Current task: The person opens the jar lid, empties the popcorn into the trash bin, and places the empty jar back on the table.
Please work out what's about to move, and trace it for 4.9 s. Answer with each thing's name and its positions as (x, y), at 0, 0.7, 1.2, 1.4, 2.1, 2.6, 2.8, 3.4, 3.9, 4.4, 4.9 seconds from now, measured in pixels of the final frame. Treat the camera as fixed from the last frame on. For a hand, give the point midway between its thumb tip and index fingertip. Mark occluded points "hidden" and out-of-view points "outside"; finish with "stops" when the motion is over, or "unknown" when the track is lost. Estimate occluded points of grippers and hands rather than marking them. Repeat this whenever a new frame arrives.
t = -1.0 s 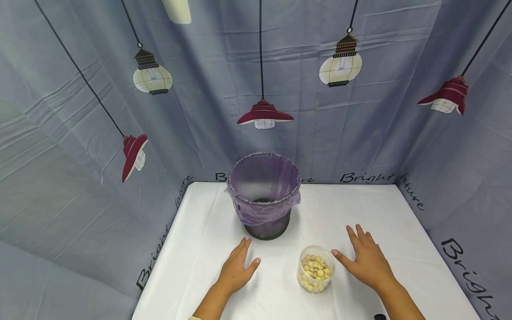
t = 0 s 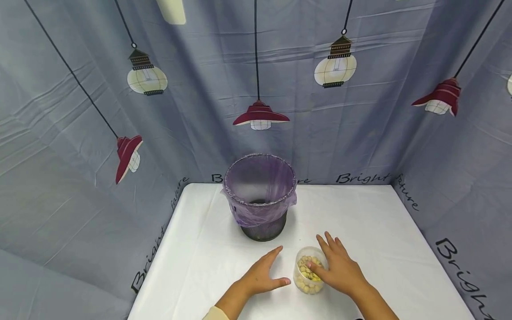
clear plastic jar: (309, 272) (309, 272) (304, 270) (303, 270) (302, 267) (298, 265) (298, 265) (295, 271) (293, 280) (293, 277) (294, 266)
clear plastic jar lid: (310, 263) (310, 263) (308, 262) (308, 262) (308, 258) (310, 253) (310, 252) (309, 258) (308, 265) (309, 263) (307, 254)
yellow popcorn: (308, 274) (308, 274) (305, 268) (306, 268) (303, 267) (296, 266) (296, 266) (293, 272) (289, 284) (292, 279) (292, 268)
left hand: (292, 263) (308, 273) (312, 269) (312, 269) (311, 266) (310, 262) (309, 261) (309, 267) (307, 274) (308, 270) (306, 263)
right hand: (319, 250) (309, 257) (309, 262) (309, 262) (310, 256) (311, 248) (312, 247) (311, 254) (306, 264) (311, 256) (310, 249)

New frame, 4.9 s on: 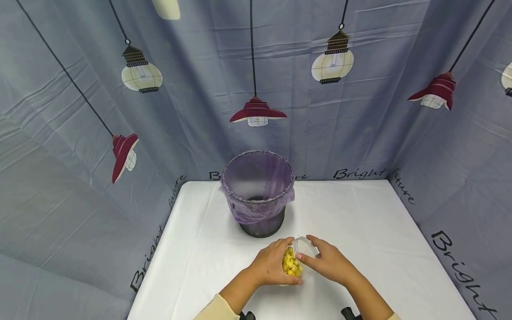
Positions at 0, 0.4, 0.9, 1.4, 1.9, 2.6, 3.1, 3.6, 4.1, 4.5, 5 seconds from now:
clear plastic jar: (293, 262) (291, 265) (291, 272) (293, 266) (292, 262) (292, 276) (291, 277) (292, 267) (296, 256) stops
clear plastic jar lid: (306, 250) (306, 254) (308, 262) (306, 257) (306, 249) (308, 259) (309, 261) (315, 251) (335, 232) (350, 236) (349, 250)
yellow popcorn: (291, 264) (290, 267) (288, 275) (290, 269) (290, 264) (289, 279) (288, 281) (289, 270) (293, 260) stops
right hand: (309, 245) (305, 251) (307, 261) (317, 236) (309, 242) (306, 254) (308, 261) (315, 246) (335, 228) (354, 232) (353, 248)

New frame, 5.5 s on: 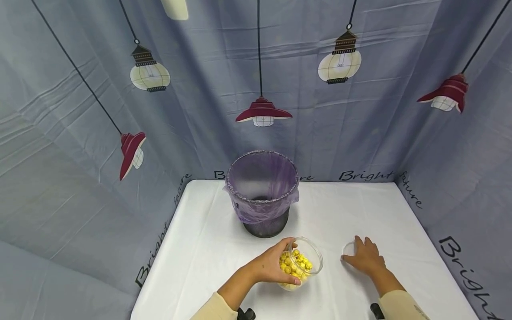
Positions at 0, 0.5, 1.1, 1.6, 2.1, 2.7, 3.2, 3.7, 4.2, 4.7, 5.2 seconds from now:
clear plastic jar: (299, 262) (292, 262) (271, 257) (244, 240) (218, 214) (212, 170) (231, 161) (244, 166) (245, 159) stops
yellow popcorn: (296, 266) (288, 266) (270, 262) (244, 245) (219, 220) (212, 176) (227, 165) (246, 173) (255, 180) (266, 226) (266, 226)
left hand: (305, 259) (297, 257) (277, 252) (250, 237) (223, 210) (218, 170) (235, 162) (250, 166) (250, 162) (256, 162) (257, 164)
right hand: (356, 246) (323, 184) (293, 172) stops

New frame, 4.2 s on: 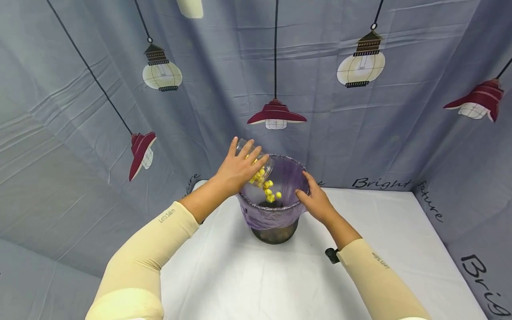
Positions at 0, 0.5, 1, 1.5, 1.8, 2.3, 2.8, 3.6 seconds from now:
clear plastic jar: (256, 164) (258, 165) (256, 163) (252, 166) (238, 160) (196, 184) (221, 240) (286, 280)
yellow popcorn: (265, 185) (275, 234) stops
left hand: (261, 167) (267, 168) (267, 170) (256, 168) (243, 163) (201, 186) (227, 242) (291, 280)

